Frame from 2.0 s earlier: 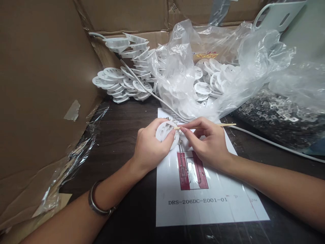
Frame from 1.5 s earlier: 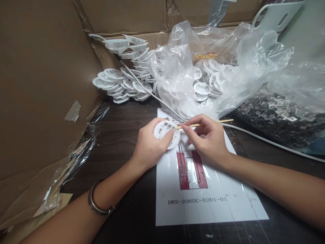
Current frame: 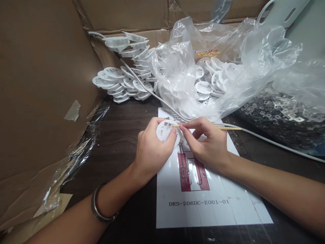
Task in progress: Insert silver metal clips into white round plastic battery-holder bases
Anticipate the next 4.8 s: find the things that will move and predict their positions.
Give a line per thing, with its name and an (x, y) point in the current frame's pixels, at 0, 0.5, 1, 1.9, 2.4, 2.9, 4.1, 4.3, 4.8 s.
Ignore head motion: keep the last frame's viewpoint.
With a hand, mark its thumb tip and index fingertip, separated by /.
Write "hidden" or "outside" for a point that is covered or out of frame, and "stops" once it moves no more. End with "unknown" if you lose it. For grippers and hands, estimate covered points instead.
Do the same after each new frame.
thin wooden stick: (206, 127) (207, 127) (208, 120) (207, 129) (204, 135) (202, 142) (201, 144) (205, 139) (205, 136)
left hand: (175, 128)/(168, 125) (174, 129)/(169, 128) (177, 129)/(168, 123) (174, 129)/(172, 126) (175, 131)/(169, 129) (174, 131)/(169, 130) (176, 130)/(170, 130) (174, 130)/(174, 132) (173, 130)/(178, 127)
right hand: (183, 129)/(183, 129) (182, 129)/(184, 130) (185, 127)/(200, 122) (181, 127)/(179, 128) (181, 130)/(178, 130) (179, 134)/(178, 134) (180, 134)/(178, 131) (180, 132)/(177, 130) (181, 132)/(178, 131)

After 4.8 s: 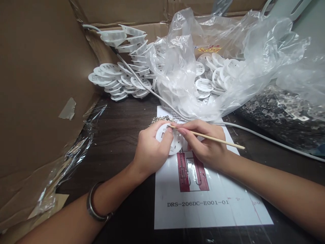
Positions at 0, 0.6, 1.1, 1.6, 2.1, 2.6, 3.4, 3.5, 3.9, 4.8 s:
thin wooden stick: (205, 136) (204, 137) (209, 132) (209, 133) (208, 141) (205, 148) (211, 138) (211, 139) (208, 138) (208, 140)
right hand: (180, 131)/(177, 131) (179, 133)/(177, 133) (183, 127)/(179, 131) (182, 128)/(178, 130) (181, 135)/(178, 137) (179, 139)/(179, 141) (183, 133)/(176, 134) stops

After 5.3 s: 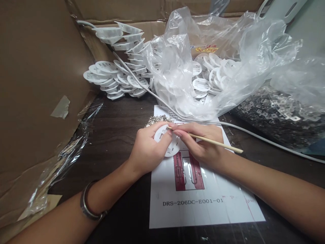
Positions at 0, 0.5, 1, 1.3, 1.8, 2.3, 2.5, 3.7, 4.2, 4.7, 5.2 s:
white round plastic battery-holder base: (167, 140) (164, 137) (165, 131) (169, 124) (169, 124) (160, 120) (163, 123) (166, 124) (171, 120) (166, 124) (170, 128)
thin wooden stick: (204, 139) (208, 134) (225, 126) (219, 129) (215, 134) (203, 117) (198, 121) (208, 127) (213, 133) (200, 129) (186, 121)
left hand: (172, 131)/(178, 127) (168, 128)/(170, 127) (168, 123)/(171, 114) (171, 127)/(165, 103) (176, 130)/(175, 116) (163, 117)/(165, 119) (165, 122)/(164, 131) (168, 125)/(173, 118) (181, 137)/(167, 105) (178, 136)/(166, 112) (178, 142)/(175, 114)
right hand: (177, 133)/(171, 131) (181, 128)/(176, 129) (212, 113)/(186, 117) (200, 117)/(182, 115) (182, 126)/(181, 122) (188, 121)/(184, 121) (185, 126)/(180, 126) (183, 124)/(181, 115) (187, 125)/(187, 122) (190, 120)/(189, 99) (185, 119)/(192, 96)

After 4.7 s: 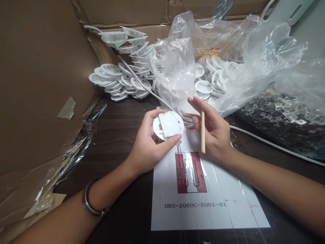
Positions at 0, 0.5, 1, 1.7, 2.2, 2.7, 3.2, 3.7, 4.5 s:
white round plastic battery-holder base: (169, 125) (173, 130) (174, 131) (168, 125) stops
thin wooden stick: (203, 131) (189, 123) (190, 122) (190, 129) (189, 128) (189, 128) (188, 128) (189, 128) (192, 128)
left hand: (181, 137)/(168, 114) (181, 143)/(178, 116) (184, 144)/(178, 120) (181, 138)/(169, 112) (183, 137)/(167, 109) (183, 139)/(166, 110) (182, 140)/(168, 111) (181, 139)/(167, 109) (182, 139)/(170, 111)
right hand: (193, 122)/(192, 101) (188, 121)/(195, 98) (183, 125)/(191, 103) (188, 126)/(202, 123) (186, 122)/(200, 123) (186, 122)/(196, 125) (185, 122)/(196, 124) (186, 122)/(196, 123) (182, 134)/(182, 134)

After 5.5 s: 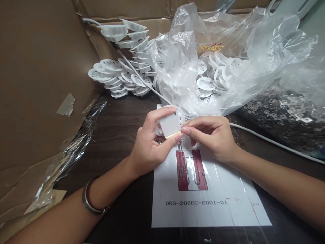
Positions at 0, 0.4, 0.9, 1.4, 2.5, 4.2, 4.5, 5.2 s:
white round plastic battery-holder base: (169, 123) (170, 124) (168, 124) (174, 126) (151, 89) hidden (104, 54) (104, 54)
thin wooden stick: (193, 128) (192, 128) (194, 119) (197, 133) (205, 137) (204, 89) (207, 86) (201, 130)
white round plastic battery-holder base: (206, 84) (206, 84) (206, 84) (206, 84) (206, 84) (207, 83) (206, 86) (168, 110)
left hand: (180, 137)/(174, 110) (181, 137)/(174, 110) (180, 132)/(172, 110) (186, 144)/(178, 112) (147, 95)/(138, 103) unknown
right hand: (181, 132)/(182, 133) (180, 133)/(182, 133) (188, 126)/(199, 119) (182, 125)/(184, 118) (185, 121)/(186, 125) (212, 88)/(205, 82) (202, 87)/(201, 85) (185, 126)/(173, 127)

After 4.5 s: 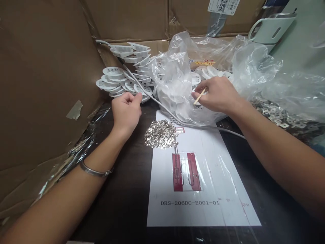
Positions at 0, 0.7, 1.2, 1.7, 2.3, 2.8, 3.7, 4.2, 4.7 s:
thin wooden stick: (200, 96) (192, 133) (193, 146) (192, 147) (201, 136) (198, 150) (193, 140) (193, 140) (198, 140)
white round plastic battery-holder base: (200, 96) (165, 116) (157, 113) (159, 116) (165, 127) (161, 124) (169, 125) stops
small silver metal clip: hidden hidden hidden (175, 143) (181, 127) (177, 133) (179, 125) stops
left hand: (142, 94)/(135, 109) (155, 110)/(168, 120) (152, 109)/(157, 114) (154, 113)/(158, 116) (166, 119)/(168, 122) (171, 123)/(165, 117) (172, 123)/(180, 118) (165, 119)/(177, 116) (158, 115)/(171, 114)
right hand: (196, 97)/(195, 95) (178, 130)/(169, 130) (181, 143)/(177, 143) (181, 143)/(178, 145) (182, 128)/(184, 131) (177, 134)/(181, 138) (178, 126)/(183, 132) (176, 126)/(182, 131) (178, 127)/(181, 133)

